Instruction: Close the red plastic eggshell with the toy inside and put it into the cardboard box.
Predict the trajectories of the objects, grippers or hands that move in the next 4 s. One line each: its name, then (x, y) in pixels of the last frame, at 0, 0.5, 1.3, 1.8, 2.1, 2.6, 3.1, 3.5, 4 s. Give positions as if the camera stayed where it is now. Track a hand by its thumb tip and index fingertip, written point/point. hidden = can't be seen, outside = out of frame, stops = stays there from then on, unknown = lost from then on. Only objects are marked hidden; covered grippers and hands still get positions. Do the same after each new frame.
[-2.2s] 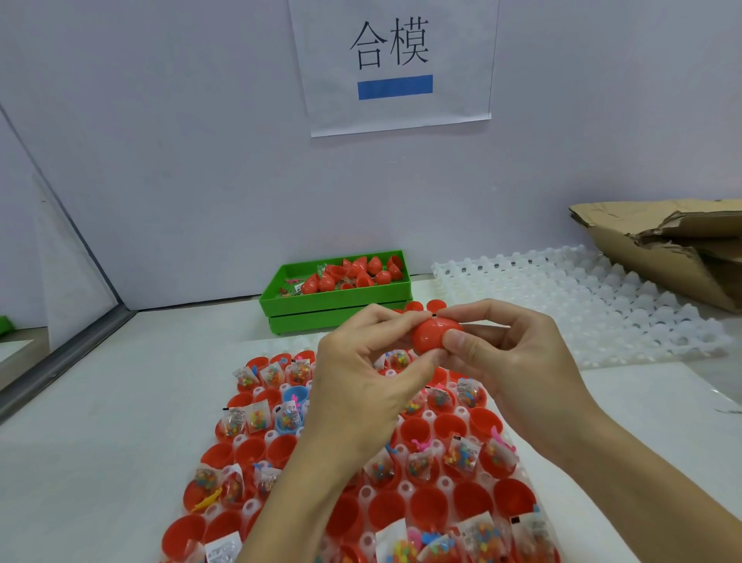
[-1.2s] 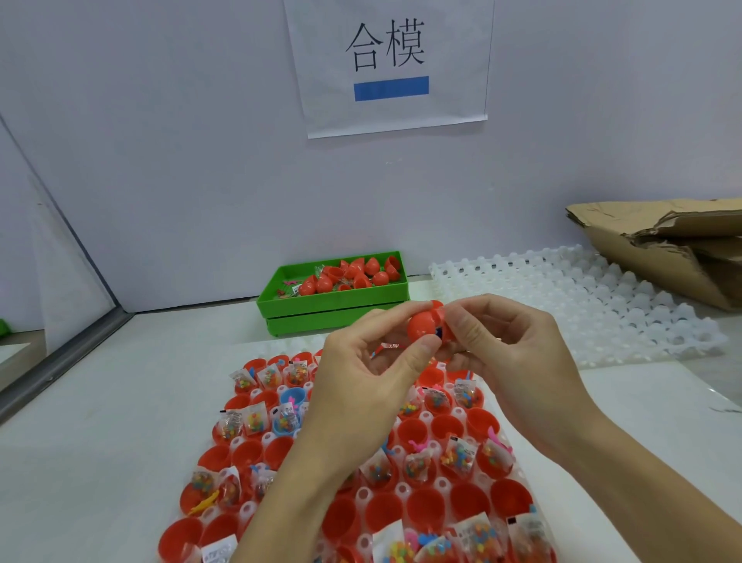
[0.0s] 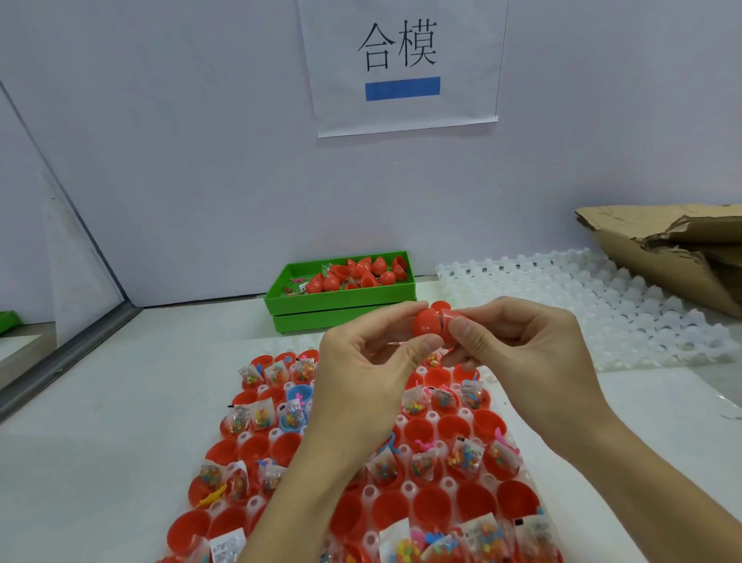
red plastic eggshell with toy: (436, 326) (438, 332) (437, 345) (443, 344) (437, 326) (441, 336) stops
left hand: (443, 342)/(437, 302) (442, 345)/(437, 303) (412, 355)/(433, 323) (429, 353)/(443, 317) (442, 343)/(434, 303) (439, 356)/(444, 310) (444, 352)/(442, 309) (414, 356)/(439, 322) (442, 354)/(445, 314)
right hand: (457, 324)/(448, 313) (452, 328)/(445, 318) (442, 346)/(444, 341) (444, 337)/(434, 322) (452, 331)/(440, 308) (442, 345)/(443, 320) (443, 349)/(446, 321) (440, 358)/(438, 331) (454, 351)/(444, 320)

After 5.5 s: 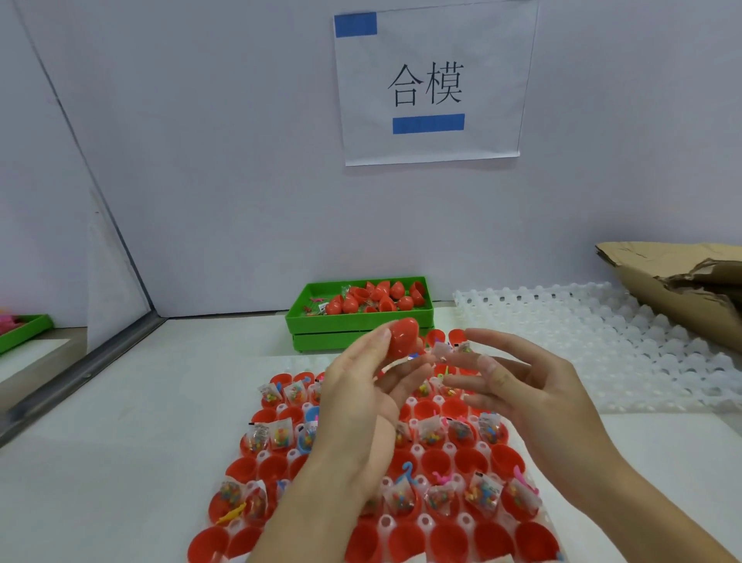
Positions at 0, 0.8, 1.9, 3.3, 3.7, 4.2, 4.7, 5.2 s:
red plastic eggshell with toy: (401, 338) (397, 325) (336, 283) (370, 283) stops
red plastic eggshell with blue toy and packet: (416, 347) (416, 347) (416, 347) hidden hidden (416, 326) (435, 363) (447, 362)
left hand: (388, 331)/(407, 325) (381, 310)/(390, 311) (334, 287)/(318, 284) (444, 346)/(412, 356) (442, 345)/(412, 352) (429, 341)/(406, 335) (447, 376)/(440, 358) (455, 374)/(445, 330)
right hand: (479, 354)/(465, 329) (417, 353)/(412, 311) (343, 273)/(345, 271) (552, 356)/(528, 325) (551, 368)/(527, 338) (543, 371)/(521, 340) (490, 361)/(471, 327) (460, 379)/(447, 349)

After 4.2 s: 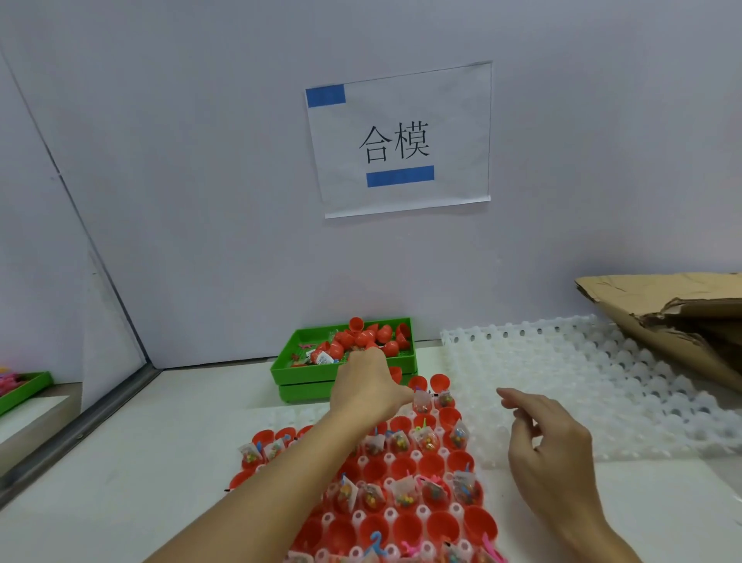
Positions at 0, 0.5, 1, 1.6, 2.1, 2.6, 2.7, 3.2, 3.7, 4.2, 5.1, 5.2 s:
red plastic eggshell with blue toy and packet: (393, 378) (404, 422) (416, 422) (416, 437) (417, 438) (349, 399) (329, 394) (317, 399) (321, 398) (328, 402) stops
left hand: (408, 392)/(383, 388) (416, 436)/(408, 417) (420, 436)/(408, 392) (418, 461)/(412, 420) (421, 452)/(404, 412) (345, 418)/(341, 412) (324, 409)/(319, 406) (313, 410)/(307, 408) (318, 410)/(307, 404) (324, 411)/(310, 400) (329, 417)/(315, 403) (329, 415)/(315, 401)
right hand: (521, 420)/(496, 390) (460, 418)/(436, 385) (430, 438)/(414, 409) (388, 450)/(393, 422) (421, 422)/(407, 419) (443, 402)/(424, 392) (454, 401)/(435, 395) (423, 411)/(404, 409) (371, 408)/(364, 403) (367, 418)/(370, 418) (374, 408)/(365, 400) (374, 413)/(362, 411)

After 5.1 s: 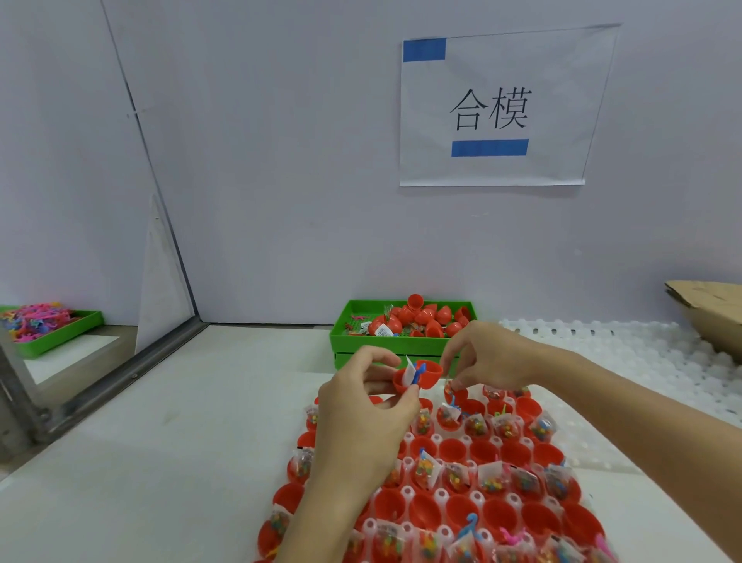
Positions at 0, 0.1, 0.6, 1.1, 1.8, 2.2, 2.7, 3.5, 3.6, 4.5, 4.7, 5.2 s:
red plastic eggshell with blue toy and packet: (417, 376) (417, 377) (419, 381) (451, 400) (468, 402) (468, 399) (460, 393) (450, 378) (449, 376) (454, 372) (450, 374) (447, 381)
left hand: (420, 387)/(411, 370) (420, 386)/(411, 368) (422, 388)/(411, 371) (458, 407)/(434, 364) (467, 416)/(450, 367) (472, 416)/(454, 391) (463, 406)/(461, 395) (451, 389)/(445, 380) (449, 391)/(443, 381) (442, 383)/(438, 370) (450, 380)/(441, 377) (444, 384)/(450, 383)
right hand: (446, 387)/(438, 378) (445, 392)/(436, 388) (443, 369)/(443, 367) (443, 377)/(437, 372) (461, 374)/(454, 389) (470, 371)/(439, 381) (449, 383)/(443, 378) (478, 348)/(453, 363) (473, 358)/(449, 361) (481, 371)/(462, 350) (473, 374)/(457, 351) (455, 386)/(445, 361)

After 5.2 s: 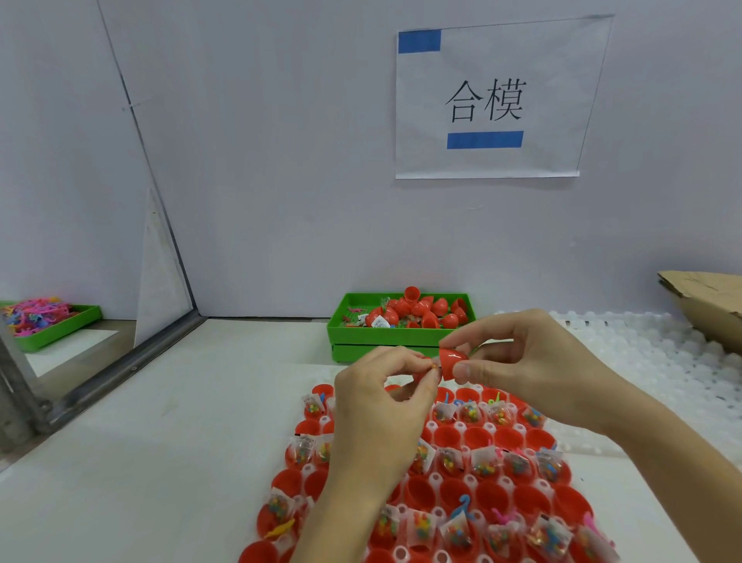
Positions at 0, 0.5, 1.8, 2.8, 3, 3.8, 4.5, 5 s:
left hand: (438, 371)/(443, 369) (434, 368)/(446, 363) (446, 385)/(445, 363) (436, 371)/(445, 351) (442, 370)/(450, 344) (434, 360)/(453, 339) (437, 357)/(440, 340) (445, 371)/(434, 331)
right hand: (448, 372)/(438, 348) (447, 369)/(439, 347) (455, 375)/(445, 335) (448, 375)/(438, 337) (453, 374)/(442, 333) (454, 368)/(441, 325) (447, 372)/(443, 344) (450, 364)/(438, 338)

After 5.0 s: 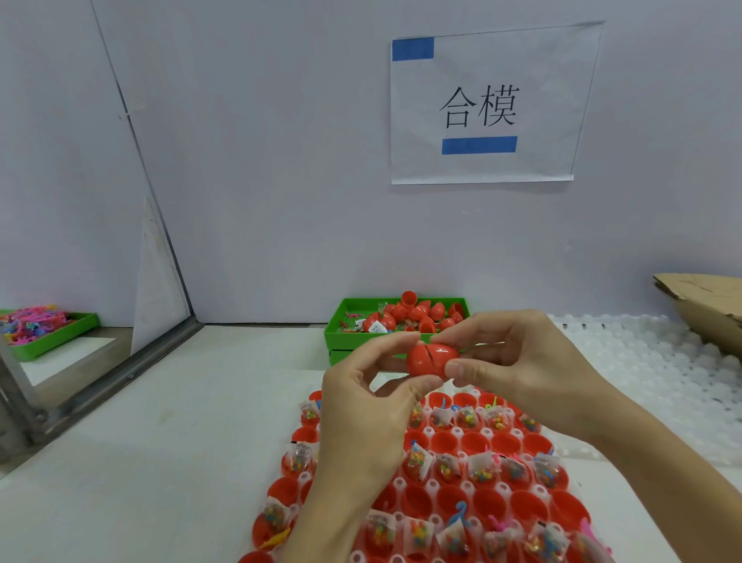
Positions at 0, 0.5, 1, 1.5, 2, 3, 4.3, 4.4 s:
red plastic eggshell with blue toy and packet: (432, 361) (436, 356) (434, 360) (428, 365) (418, 365) stops
left hand: (441, 377)/(429, 337) (448, 376)/(433, 330) (445, 372)/(429, 333) (411, 375)/(424, 342) (422, 377)/(422, 340) (418, 378)/(441, 343) (418, 369)/(422, 339) (415, 371)/(421, 338)
right hand: (444, 370)/(432, 344) (450, 365)/(436, 338) (440, 361)/(435, 345) (435, 364)/(430, 355) (431, 368)/(419, 351) (422, 358)/(397, 359) (431, 345)/(417, 351) (431, 345)/(417, 352)

